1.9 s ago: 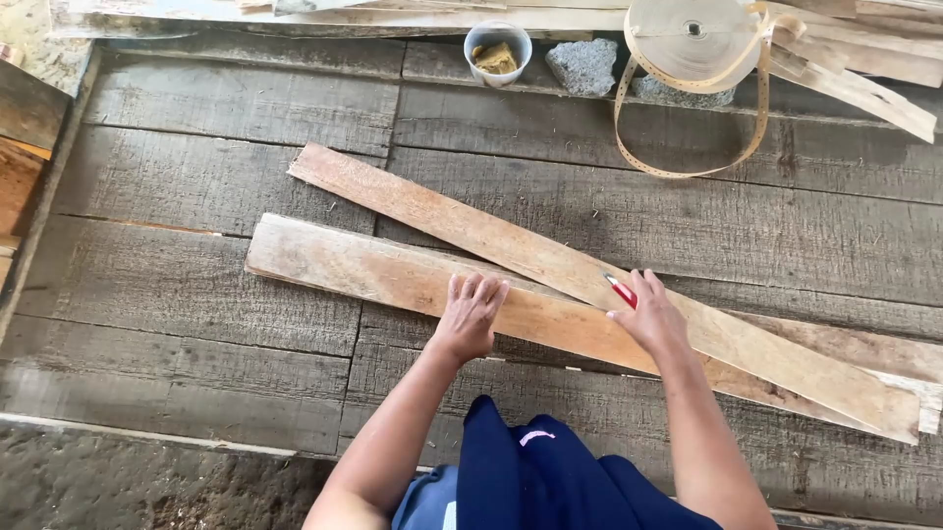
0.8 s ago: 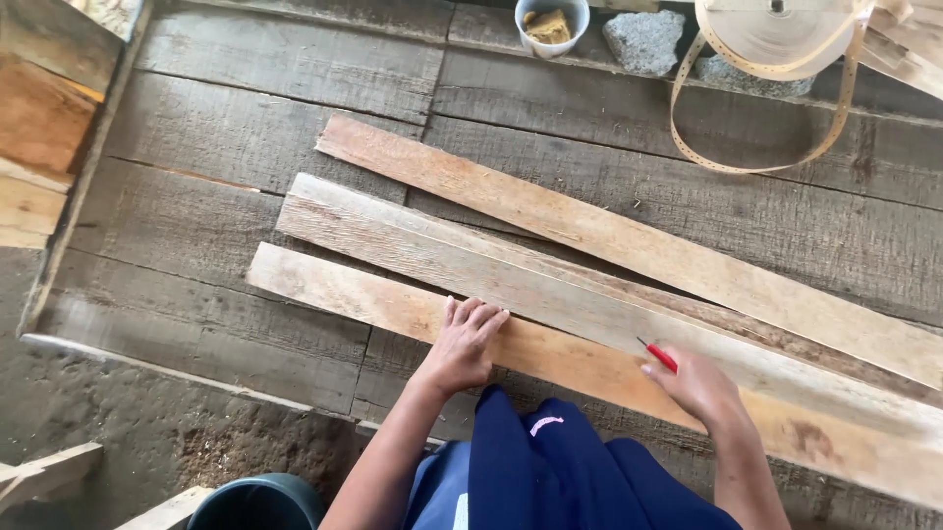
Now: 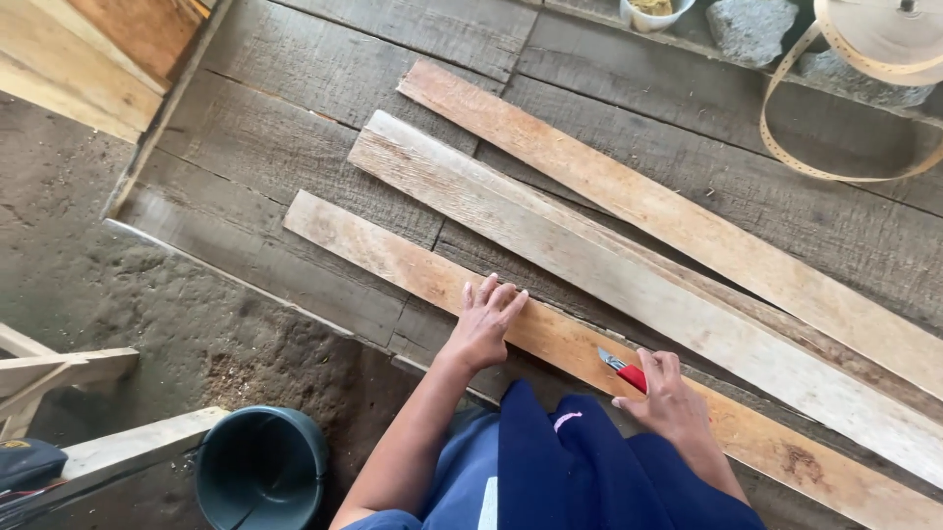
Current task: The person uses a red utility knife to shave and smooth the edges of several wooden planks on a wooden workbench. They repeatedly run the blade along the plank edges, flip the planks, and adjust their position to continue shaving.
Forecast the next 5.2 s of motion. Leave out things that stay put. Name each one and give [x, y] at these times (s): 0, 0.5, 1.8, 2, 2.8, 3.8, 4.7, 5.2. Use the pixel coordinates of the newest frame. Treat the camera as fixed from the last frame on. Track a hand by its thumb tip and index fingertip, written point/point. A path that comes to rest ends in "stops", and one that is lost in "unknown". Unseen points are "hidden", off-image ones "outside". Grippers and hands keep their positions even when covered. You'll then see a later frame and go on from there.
red utility knife: [631, 374] [576, 366] [510, 359] [529, 354] [653, 430] [693, 331] [692, 388] [679, 448]
orange plank with dark knot: [582, 353] [516, 332] [413, 324] [415, 326] [367, 310] [380, 324] [496, 374] [496, 374]
pale cream plank: [641, 291] [641, 291] [641, 291] [641, 291] [641, 291] [630, 298] [612, 334] [581, 335]
left hand: [496, 340]/[524, 294] [457, 326]/[465, 290] [328, 284]/[327, 266] [327, 282]/[328, 267] [455, 352]/[468, 336] [546, 345]/[551, 331] [537, 327]/[580, 281] [592, 365]/[591, 315]
right hand: [615, 405]/[641, 352] [557, 397]/[585, 341] [510, 375]/[510, 353] [514, 374]/[525, 356] [642, 434]/[654, 426] [678, 354]/[719, 304] [682, 399]/[714, 355] [651, 429]/[666, 417]

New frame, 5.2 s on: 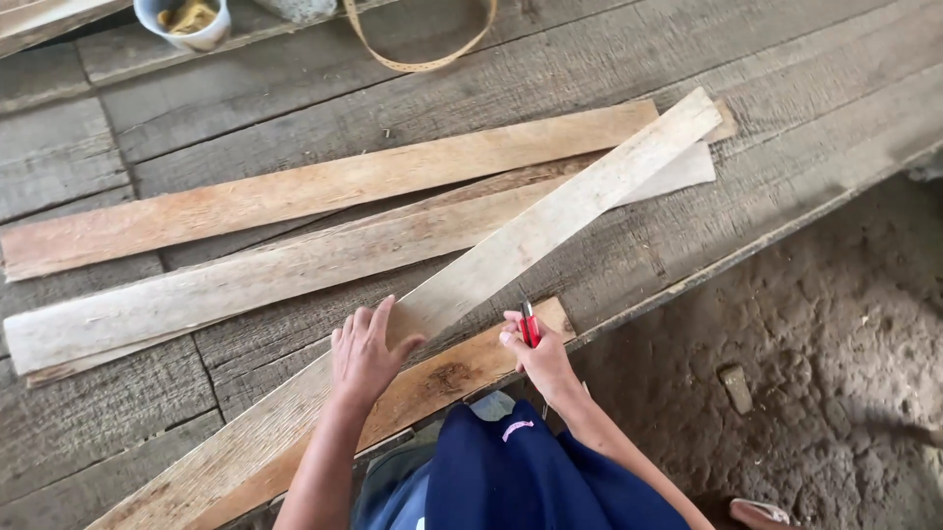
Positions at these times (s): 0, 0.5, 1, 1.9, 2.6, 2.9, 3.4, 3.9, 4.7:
red utility knife: [529, 328] [604, 277] [723, 203] [709, 195] [696, 182] [712, 207] [752, 208] [726, 224] [692, 221]
pale cream plank: [420, 312] [463, 292] [542, 257] [561, 126] [432, 221] [520, 266] [525, 268] [523, 254] [574, 257]
left hand: [422, 338]/[390, 302] [461, 303]/[460, 299] [582, 233]/[580, 226] [611, 121]/[587, 135] [635, 177]/[626, 185] [653, 251]/[647, 241] [567, 273]/[552, 247] [552, 242]/[543, 229] [623, 267]/[639, 219]
right hand: [501, 336]/[505, 317] [580, 261]/[581, 253] [704, 178]/[707, 190] [691, 179]/[683, 180] [674, 191]/[689, 150] [692, 199]/[699, 186] [738, 198]/[751, 195] [707, 213]/[714, 210] [693, 229]/[692, 200]

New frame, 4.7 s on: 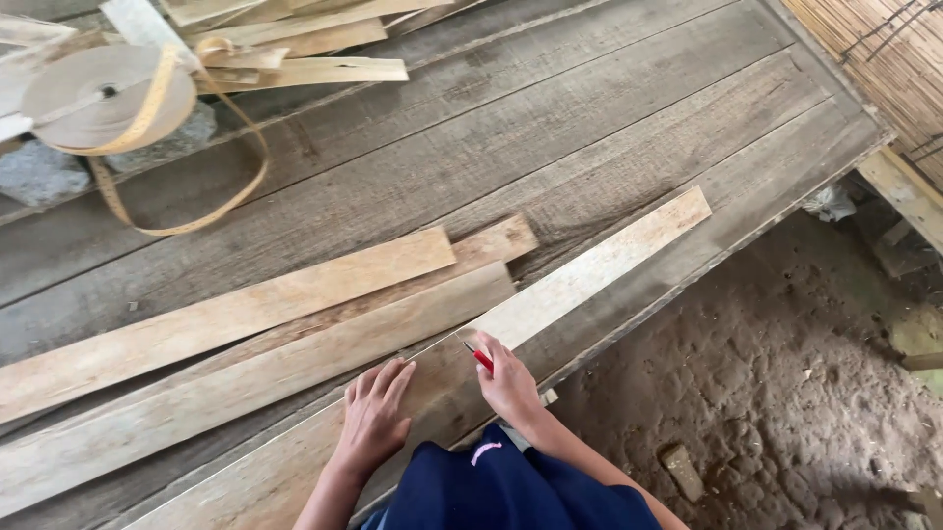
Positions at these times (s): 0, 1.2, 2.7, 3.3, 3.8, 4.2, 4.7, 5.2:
red utility knife: [480, 358] [594, 299] [690, 236] [696, 237] [696, 236] [712, 231] [733, 225] [657, 252]
pale cream plank: [427, 377] [611, 294] [754, 209] [759, 211] [749, 220] [762, 213] [758, 196] [736, 209]
left hand: [404, 422]/[412, 368] [505, 398]/[478, 349] [642, 297]/[630, 267] [561, 344]/[534, 325] [592, 331]/[571, 303] [592, 324]/[577, 306] [589, 320]/[589, 300] [582, 327]/[558, 300]
right hand: [482, 367]/[480, 334] [599, 330]/[585, 288] [694, 247]/[682, 234] [693, 252]/[684, 236] [699, 253]/[687, 235] [700, 244]/[707, 225] [716, 229]/[727, 224] [652, 261]/[647, 242]

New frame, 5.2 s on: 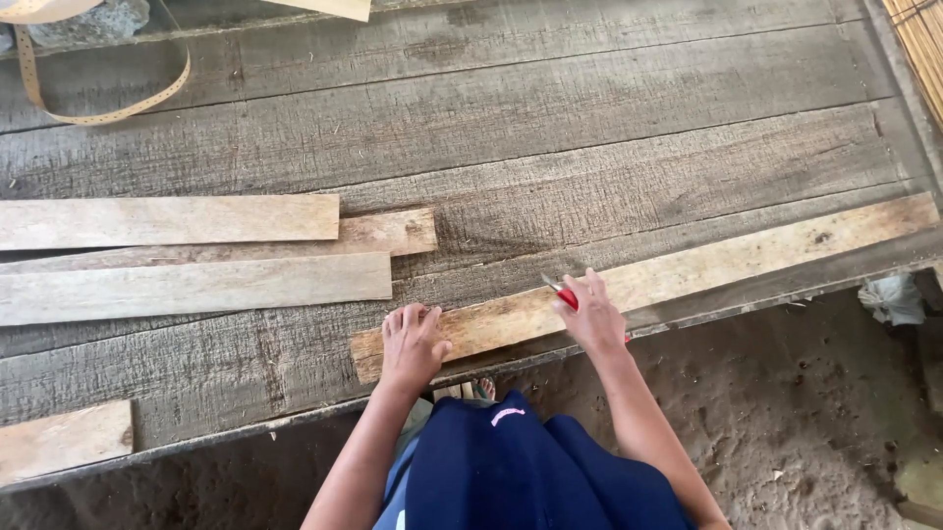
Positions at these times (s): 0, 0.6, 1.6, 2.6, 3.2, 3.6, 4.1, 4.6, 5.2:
red utility knife: [567, 297] [584, 312] [606, 309] [398, 277] [225, 234] [254, 238] [231, 244] [228, 223] [183, 185]
pinkish tan plank: [133, 221] [133, 221] [133, 221] [133, 221] [25, 224] [108, 207] [66, 199] [72, 205] [85, 190]
pale cream plank: [648, 281] [656, 300] [668, 301] [556, 332] hidden hidden hidden hidden hidden
left hand: [449, 349]/[436, 313] [454, 340]/[452, 329] [420, 355]/[419, 334] [376, 352]/[374, 336] [135, 295]/[150, 278] [84, 253]/[88, 240] [91, 232]/[85, 237] [94, 232]/[95, 232] [102, 208]/[118, 209]
right hand: [555, 306]/[564, 282] [575, 324]/[578, 296] [599, 328]/[597, 295] [398, 286]/[392, 264] [227, 263]/[223, 219] [254, 245]/[248, 233] [206, 281]/[234, 219] [218, 259]/[231, 194] [179, 221]/[184, 166]

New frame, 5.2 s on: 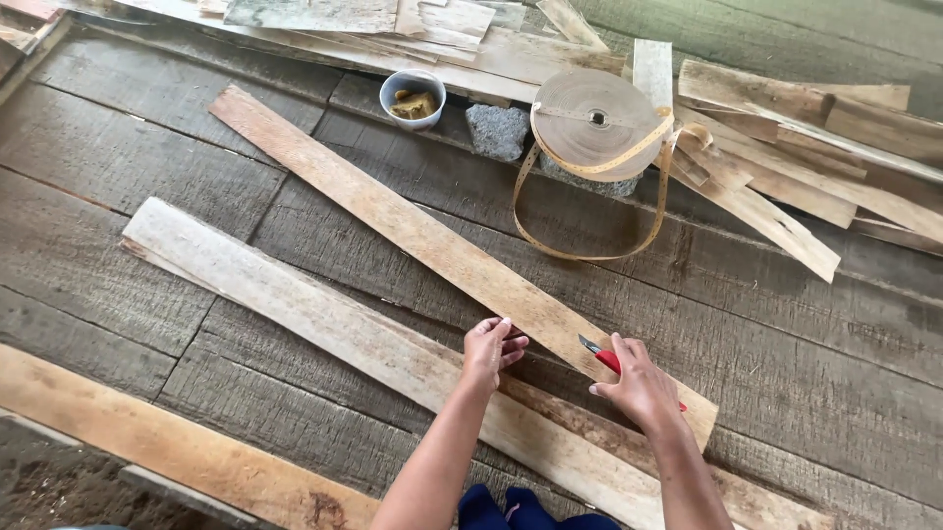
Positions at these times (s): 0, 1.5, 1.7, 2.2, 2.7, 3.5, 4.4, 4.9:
red utility knife: [609, 361] [629, 250] [607, 253] [722, 292] [711, 288] [687, 265] [649, 245] [640, 243]
pinkish tan plank: [449, 255] [454, 190] [457, 184] [465, 185] [461, 180] [446, 167] [391, 136] [385, 137]
left hand: [507, 321]/[509, 321] [528, 252]/[530, 254] [530, 243]/[534, 244] [488, 232]/[463, 209] [488, 223]/[460, 200] [475, 209]/[444, 187] [437, 194]/[413, 174] [431, 183]/[400, 165]
right hand: [594, 395]/[612, 338] [623, 260]/[628, 248] [599, 261]/[603, 254] [690, 288]/[719, 311] [676, 293]/[713, 299] [658, 270]/[688, 272] [622, 255]/[653, 251] [623, 250]/[641, 248]

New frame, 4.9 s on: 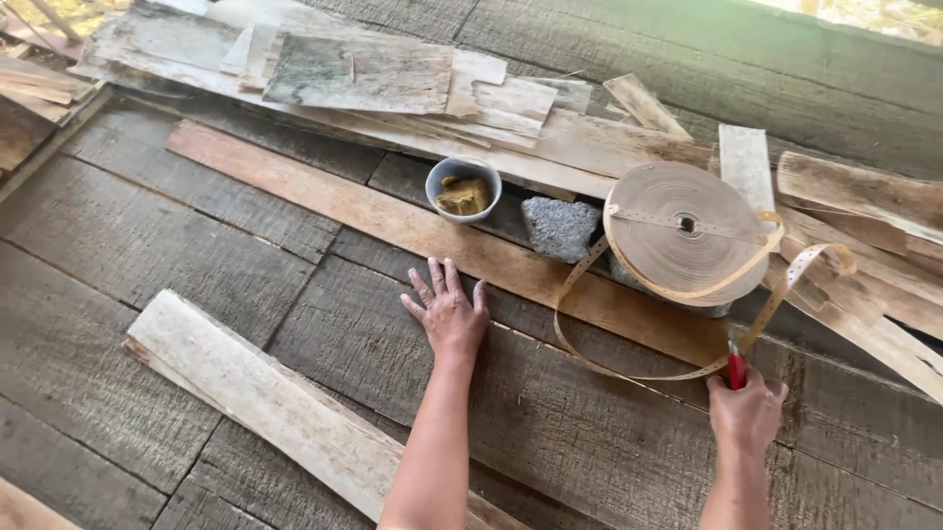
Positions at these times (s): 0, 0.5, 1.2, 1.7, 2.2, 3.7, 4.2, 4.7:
red utility knife: [735, 367] [704, 354] [630, 347] [610, 342] [617, 339] [624, 436] outside outside
pinkish tan plank: [435, 238] [411, 227] [359, 210] [344, 201] hidden [339, 207] stops
whitish wooden plank: [339, 442] [339, 442] [339, 442] [339, 442] [339, 442] [339, 442] outside outside
left hand: [481, 284]/[446, 260] [461, 264]/[418, 248] [463, 263]/[418, 240] [440, 255]/[394, 234] unknown
right hand: [713, 375]/[734, 371] [686, 363]/[700, 366] [624, 360]/[628, 348] [596, 364]/[600, 347] [602, 357]/[606, 343] [647, 462]/[629, 451] outside outside

